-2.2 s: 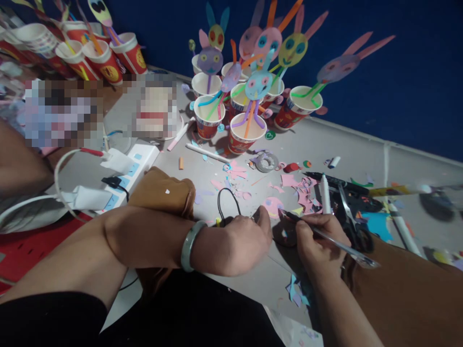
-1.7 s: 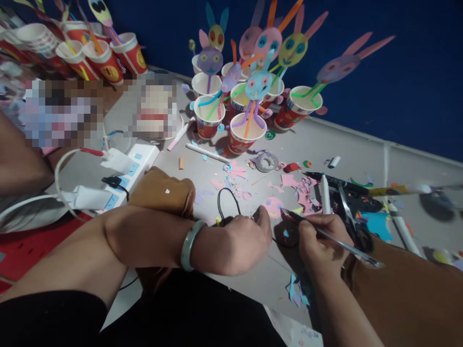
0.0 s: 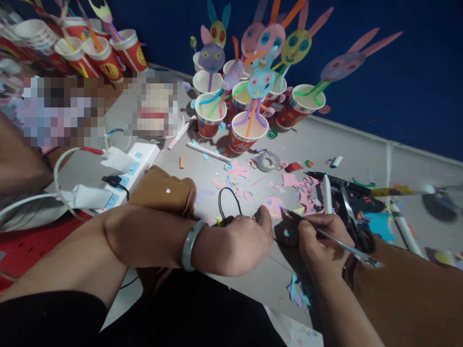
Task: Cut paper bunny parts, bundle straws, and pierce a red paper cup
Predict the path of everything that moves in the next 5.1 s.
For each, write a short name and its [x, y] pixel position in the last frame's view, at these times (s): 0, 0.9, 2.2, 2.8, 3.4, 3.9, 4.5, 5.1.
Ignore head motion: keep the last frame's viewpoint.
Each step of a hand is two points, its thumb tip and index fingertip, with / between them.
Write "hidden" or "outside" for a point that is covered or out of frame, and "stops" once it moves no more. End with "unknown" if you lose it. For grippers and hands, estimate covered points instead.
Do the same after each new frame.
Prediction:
clear pen with black grip: [331, 237] [331, 237] [332, 237] [336, 241] [313, 234] stops
right hand: [301, 218]/[305, 220] [301, 218]/[305, 220] [301, 218]/[305, 220] [305, 218]/[308, 221] [288, 215]/[291, 216] stops

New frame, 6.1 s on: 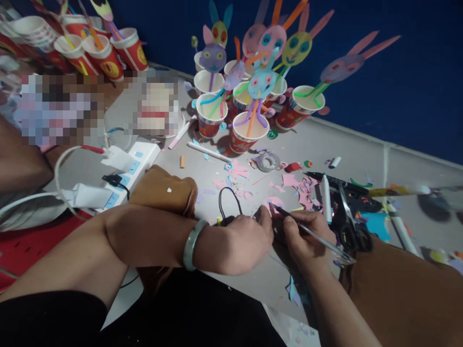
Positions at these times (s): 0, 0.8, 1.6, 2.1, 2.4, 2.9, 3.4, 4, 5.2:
clear pen with black grip: [311, 233] [327, 238] [330, 235] [331, 236] [355, 243] [341, 240] [335, 239] [323, 239] [319, 238]
right hand: [287, 215]/[290, 217] [298, 217]/[302, 217] [301, 217]/[305, 218] [301, 217]/[304, 219] [319, 218]/[326, 227] [306, 216]/[311, 218] [298, 218]/[301, 221] [292, 220]/[294, 222] [290, 218]/[291, 222]

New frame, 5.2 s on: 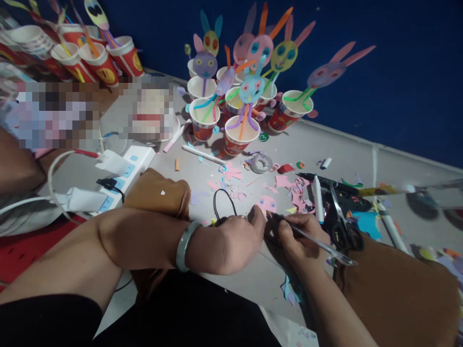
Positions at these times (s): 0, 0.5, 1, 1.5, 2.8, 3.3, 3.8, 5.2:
clear pen with black grip: [310, 237] [310, 238] [311, 237] [312, 238] [312, 238] [311, 237] [312, 237] [326, 237]
right hand: [282, 218]/[284, 222] [282, 219]/[284, 222] [282, 219]/[284, 222] [283, 219]/[286, 222] [283, 219]/[287, 222] [283, 220]/[285, 221] [284, 220]/[288, 222] [294, 219]/[296, 221]

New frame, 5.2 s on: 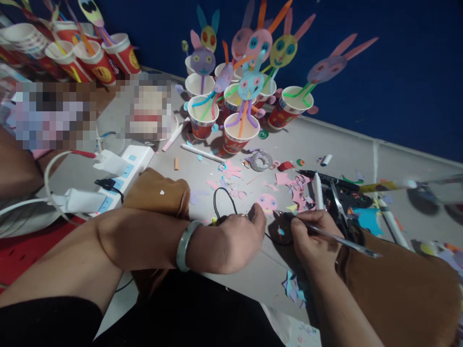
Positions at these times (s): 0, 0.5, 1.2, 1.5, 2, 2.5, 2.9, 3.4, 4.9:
clear pen with black grip: [328, 234] [322, 234] [354, 236] [354, 234] [351, 231] [343, 231] [338, 232] [326, 229] [321, 228]
right hand: [295, 216]/[297, 219] [290, 217]/[293, 219] [319, 208]/[325, 218] [322, 206]/[328, 211] [321, 206]/[324, 216] [309, 210]/[313, 214] [303, 212]/[308, 211] [294, 213]/[298, 213] [292, 214]/[293, 215]

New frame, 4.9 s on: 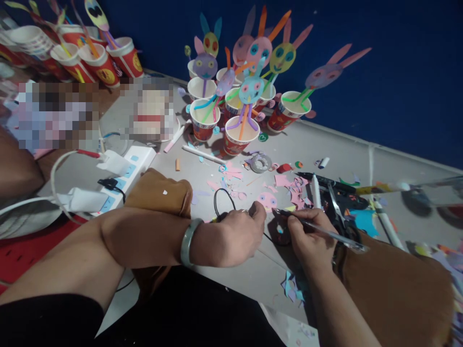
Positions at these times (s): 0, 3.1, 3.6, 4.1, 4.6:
clear pen with black grip: [319, 228] [310, 231] [302, 231] [301, 230] [332, 235]
right hand: [291, 215]/[292, 216] [282, 214]/[286, 216] [276, 216]/[279, 217] [277, 215]/[279, 217] [303, 210]/[312, 209]

